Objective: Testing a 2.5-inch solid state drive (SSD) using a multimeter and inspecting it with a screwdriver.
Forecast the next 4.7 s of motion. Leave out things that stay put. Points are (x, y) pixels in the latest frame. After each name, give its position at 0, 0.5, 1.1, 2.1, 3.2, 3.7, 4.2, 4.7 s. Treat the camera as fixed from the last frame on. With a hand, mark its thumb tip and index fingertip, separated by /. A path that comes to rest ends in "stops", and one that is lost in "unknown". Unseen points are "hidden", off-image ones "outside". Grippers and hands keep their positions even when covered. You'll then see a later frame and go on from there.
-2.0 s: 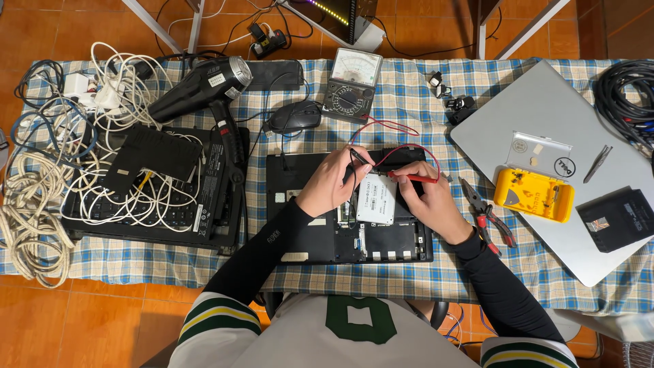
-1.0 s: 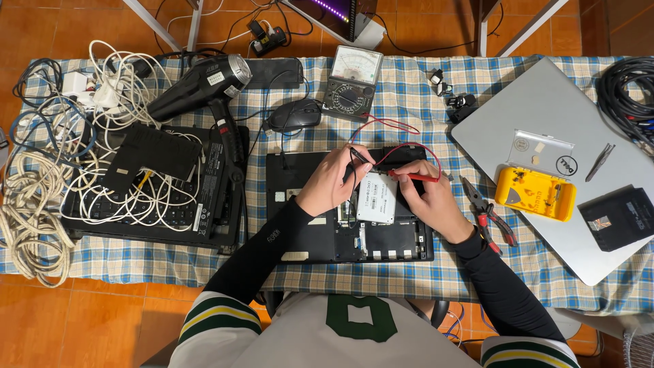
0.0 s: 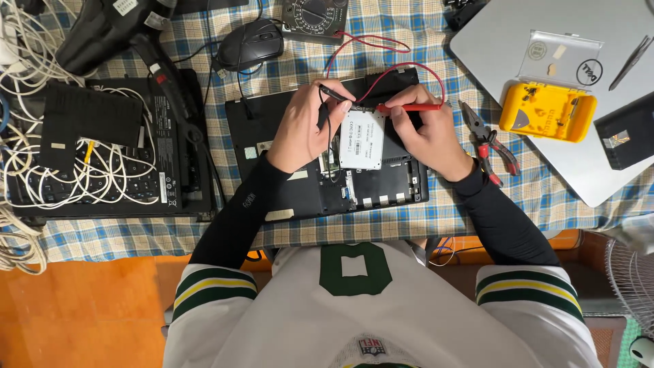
red multimeter probe: (412, 107) (408, 113) (410, 112) (406, 109) (403, 118) (406, 114) (511, 59) (510, 55)
left hand: (348, 104)/(342, 94) (351, 106)/(344, 99) (347, 106)/(332, 102) (345, 102)/(333, 95) (347, 113)/(336, 105) (346, 112)/(335, 104) (351, 112)/(343, 104) (348, 112)/(337, 107)
right hand: (395, 109)/(391, 107) (392, 115)/(390, 111) (395, 114)/(394, 112) (391, 111)/(389, 108) (386, 118)/(384, 115) (393, 115)/(388, 110) (528, 51)/(502, 58) (503, 45)/(493, 51)

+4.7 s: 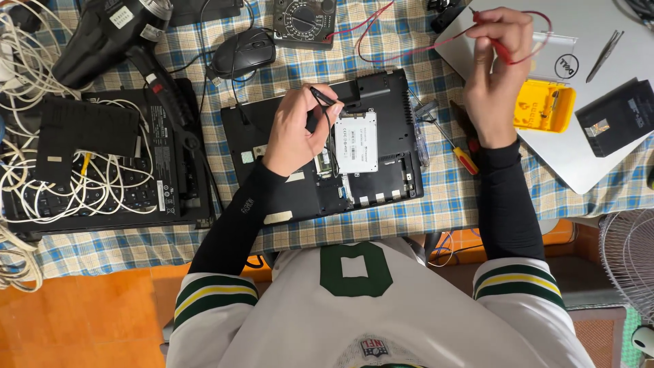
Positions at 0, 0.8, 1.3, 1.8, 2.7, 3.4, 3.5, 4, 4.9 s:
red multimeter probe: (495, 43) (442, 70) (406, 94) (396, 105) (390, 118) stops
right hand: (487, 33)/(478, 40) (427, 74)/(424, 65) (392, 102)/(386, 99) (382, 109)/(374, 109) (377, 123)/(370, 116) stops

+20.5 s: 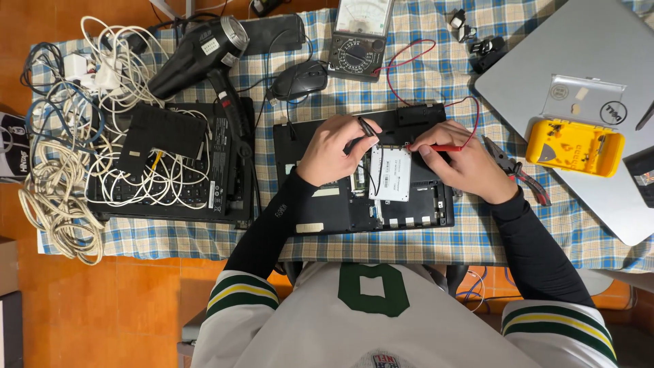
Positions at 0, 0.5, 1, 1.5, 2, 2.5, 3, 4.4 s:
red multimeter probe: (436, 148) (446, 139) (446, 139) (549, 95) (544, 109) (501, 79) (491, 52) (537, 48)
black multimeter probe: (367, 128) (369, 127) (436, 132) (522, 89) (502, 70) (485, 54) (450, 63) (450, 63)
left hand: (376, 139)/(375, 131) (376, 137)/(377, 122) (429, 151)/(449, 128) (381, 164)/(380, 138) (416, 203)/(422, 171) (468, 233)/(483, 228) (451, 181)/(456, 169) (402, 87)/(400, 86)
right hand: (420, 150)/(419, 150) (430, 138)/(430, 140) (422, 147)/(430, 137) (532, 88)/(501, 105) (575, 78)/(542, 96) (502, 59)/(487, 44) (482, 69)/(502, 30) (490, 79)/(495, 60)

